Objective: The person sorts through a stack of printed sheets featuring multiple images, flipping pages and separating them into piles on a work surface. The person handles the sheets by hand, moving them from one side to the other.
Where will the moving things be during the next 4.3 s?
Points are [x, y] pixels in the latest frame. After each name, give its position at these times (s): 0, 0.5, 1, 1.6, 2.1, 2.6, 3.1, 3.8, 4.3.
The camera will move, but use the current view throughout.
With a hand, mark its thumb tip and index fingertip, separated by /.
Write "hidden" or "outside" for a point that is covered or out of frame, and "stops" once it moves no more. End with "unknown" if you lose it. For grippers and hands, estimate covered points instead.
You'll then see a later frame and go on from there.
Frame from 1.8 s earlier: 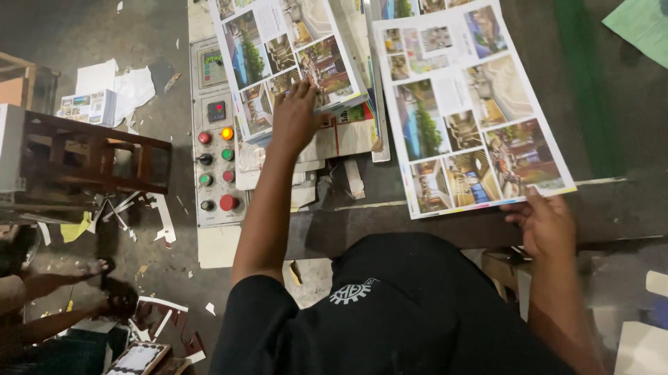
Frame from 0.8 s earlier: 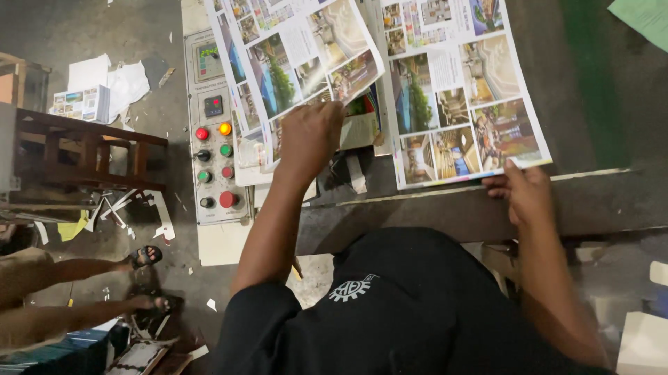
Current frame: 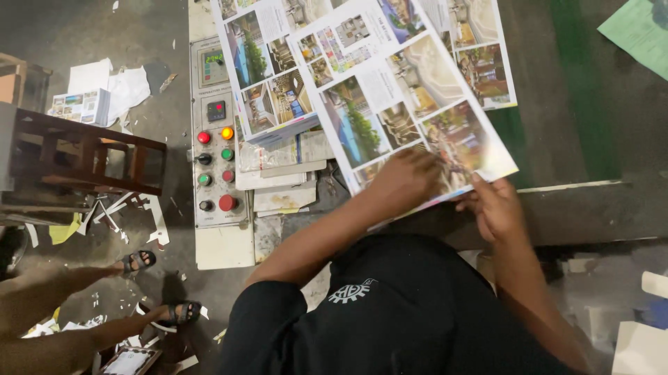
printed photo sheet: [395, 102] [482, 118] [485, 124] [469, 58] [469, 58] [469, 58] [469, 58] hidden hidden
printed photo sheet: [266, 52] [289, 44] [277, 34] [321, 64] [393, 95] [481, 110] [488, 120] [466, 60] [466, 60]
printed photo sheet: hidden hidden [258, 55] [258, 55] [258, 55] [287, 45] [275, 34] [308, 63] [378, 96]
left hand: [439, 183]/[433, 170] [326, 114]/[313, 102] [297, 78]/[293, 86] [362, 135]/[359, 135] [427, 183]/[420, 175] [321, 112]/[308, 101] [288, 69]/[285, 79] [350, 127]/[347, 125] [429, 192]/[426, 183]
right hand: [475, 177]/[465, 174] [527, 200]/[522, 197] [527, 211]/[522, 206] [507, 174]/[502, 170] [460, 174]/[451, 172] [525, 197]/[519, 194] [523, 211]/[517, 207] [500, 171]/[496, 166] [454, 175]/[446, 174]

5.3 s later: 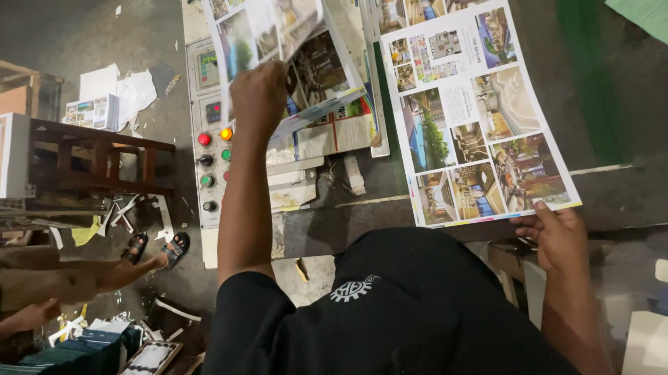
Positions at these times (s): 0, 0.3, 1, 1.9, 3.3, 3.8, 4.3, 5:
printed photo sheet: [475, 117] [458, 103] [465, 50] [465, 50] hidden hidden hidden hidden
printed photo sheet: [266, 31] [282, 49] [360, 91] [477, 113] [411, 7] [411, 7] [411, 7] hidden
printed photo sheet: [318, 71] [318, 71] [318, 71] [280, 44] [374, 86] [468, 104] [477, 117] [456, 73]
printed photo sheet: hidden hidden hidden hidden [251, 49] [280, 41] [266, 32] [302, 61]
left hand: [290, 74]/[287, 83] [306, 96]/[307, 101] [431, 181]/[420, 176] [312, 102]/[304, 96] [434, 180]/[424, 173] [320, 109]/[305, 98] [279, 69]/[277, 72] [341, 121]/[339, 119]
right hand: [539, 203]/[533, 199] [517, 186]/[513, 180] [448, 175]/[441, 165] [538, 198]/[532, 196] [456, 167]/[447, 166] [533, 185]/[528, 184] [539, 203]/[533, 199] [514, 161]/[512, 162]

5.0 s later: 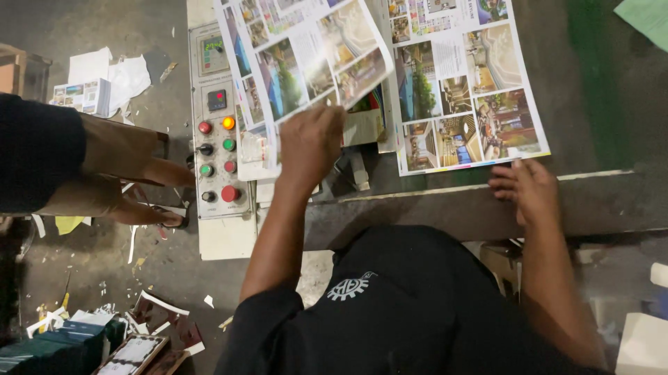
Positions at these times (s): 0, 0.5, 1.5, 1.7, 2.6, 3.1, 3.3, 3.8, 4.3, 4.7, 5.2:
printed photo sheet: [461, 71] [433, 4] [433, 4] [433, 4] hidden hidden hidden hidden hidden hidden hidden
printed photo sheet: [311, 52] [391, 86] [472, 135] [465, 112] [527, 43] stops
printed photo sheet: [238, 60] [238, 60] [287, 22] [276, 22] outside [415, 54] [438, 100] [488, 92] [471, 71] [458, 26] [458, 26]
printed photo sheet: hidden hidden hidden [315, 37] [315, 37] [315, 37] [315, 37] [315, 37] [280, 26] [251, 11] [371, 47]
left hand: [345, 116]/[343, 114] [434, 184]/[433, 168] [319, 70]/[311, 70] [298, 56]/[299, 58] [235, 48]/[232, 52] [397, 134]/[411, 117] [440, 197]/[455, 176] [364, 109]/[362, 90] [332, 104]/[318, 93] [311, 90]/[312, 89] [407, 135]/[406, 127]
right hand: [514, 161]/[511, 163] [455, 169]/[449, 169] [544, 206]/[541, 202] [528, 179]/[524, 177] [490, 219]/[492, 228] [472, 215]/[469, 206] [463, 190]/[456, 177] [545, 189]/[547, 179] [531, 154]/[530, 149] [519, 129]/[513, 127] [470, 134]/[462, 129]

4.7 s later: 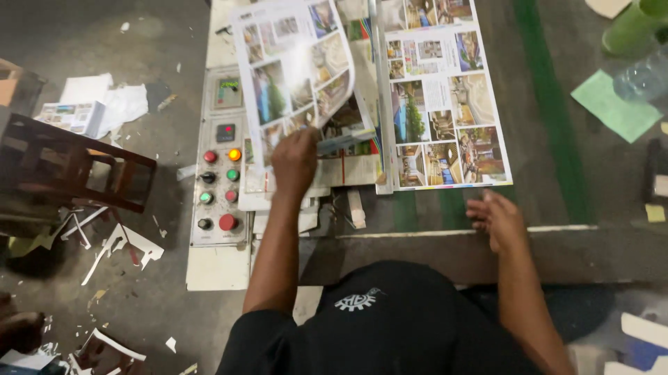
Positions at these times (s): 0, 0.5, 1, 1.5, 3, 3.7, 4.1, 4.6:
printed photo sheet: [294, 73] [385, 113] [454, 145] [450, 163] [411, 55] [411, 55] [411, 55] hidden
printed photo sheet: [344, 120] [344, 120] [291, 57] [287, 76] [450, 168] [450, 164] [442, 136] [421, 69]
printed photo sheet: hidden hidden hidden [328, 108] [291, 76] [299, 77] [299, 94] [366, 128]
left hand: [315, 140]/[315, 139] [395, 188]/[394, 181] [316, 132]/[307, 124] [295, 107]/[293, 110] [318, 147]/[309, 135] [323, 142]/[309, 117] [317, 165]/[311, 147] [385, 222]/[388, 208]
right hand: [485, 194]/[480, 192] [446, 194]/[439, 188] [524, 223]/[523, 217] [511, 244]/[511, 237] [508, 242]/[510, 233] [504, 241]/[505, 232] [488, 203]/[485, 203] [440, 210]/[432, 204]

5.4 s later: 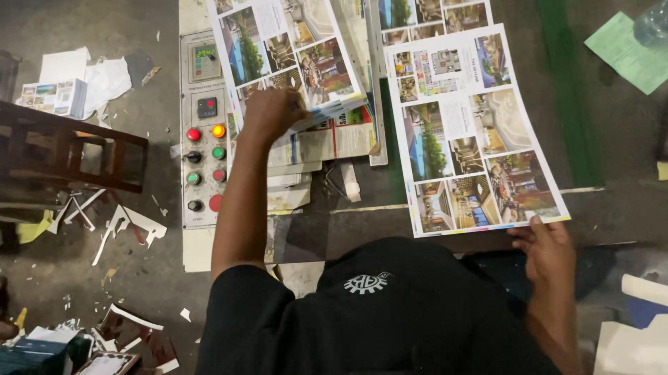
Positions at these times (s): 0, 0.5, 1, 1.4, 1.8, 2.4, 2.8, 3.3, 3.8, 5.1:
printed photo sheet: [468, 130] [458, 128] [439, 81] [419, 35] [419, 35] [419, 35] [419, 35] hidden hidden hidden
printed photo sheet: [284, 44] [292, 51] [305, 70] [360, 111] [415, 125] [468, 135] [451, 120] [452, 66] [452, 66] hidden
printed photo sheet: hidden hidden [223, 62] [223, 62] [223, 62] [280, 50] [296, 70] [330, 97] [408, 121] [449, 110]
printed photo sheet: hidden hidden hidden hidden hidden [247, 65] [247, 65] [247, 65] [247, 65] [300, 76]
left hand: [307, 114]/[295, 111] [307, 121]/[306, 128] [340, 142]/[339, 136] [414, 204]/[410, 194] [325, 116]/[320, 104] [290, 87]/[287, 88] [316, 123]/[313, 129] [386, 181]/[384, 173] [359, 141]/[361, 141] [336, 138]/[334, 135]
right hand: [534, 217]/[531, 212] [520, 218]/[517, 215] [502, 167]/[500, 165] [449, 189]/[440, 181] [498, 203]/[493, 196] [532, 231]/[529, 227] [508, 207]/[503, 203] [478, 195]/[472, 187] [482, 199]/[476, 196] [501, 193]/[497, 191]

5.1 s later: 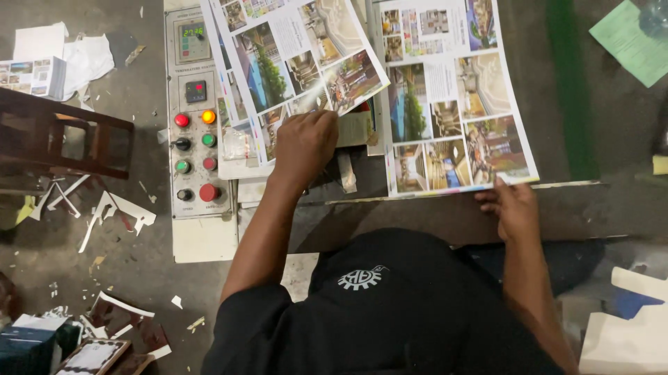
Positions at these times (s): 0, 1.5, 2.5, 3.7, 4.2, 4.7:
printed photo sheet: [451, 94] [436, 1] hidden hidden hidden hidden
printed photo sheet: [301, 54] [469, 127] [423, 10] [423, 10] [423, 10] hidden
printed photo sheet: [228, 78] [277, 31] [319, 70] [468, 125] [458, 117] [445, 67]
printed photo sheet: hidden hidden [224, 52] [276, 38] [282, 44] [275, 48]
left hand: [334, 123]/[333, 120] [302, 81]/[295, 82] [375, 148]/[371, 140] [301, 92]/[290, 93] [304, 88]/[303, 97] [312, 120]/[304, 114]
right hand: [499, 180]/[495, 178] [524, 214]/[520, 210] [489, 175]/[486, 169] [530, 217]/[525, 213] [513, 207]/[508, 205] [498, 168]/[497, 160]

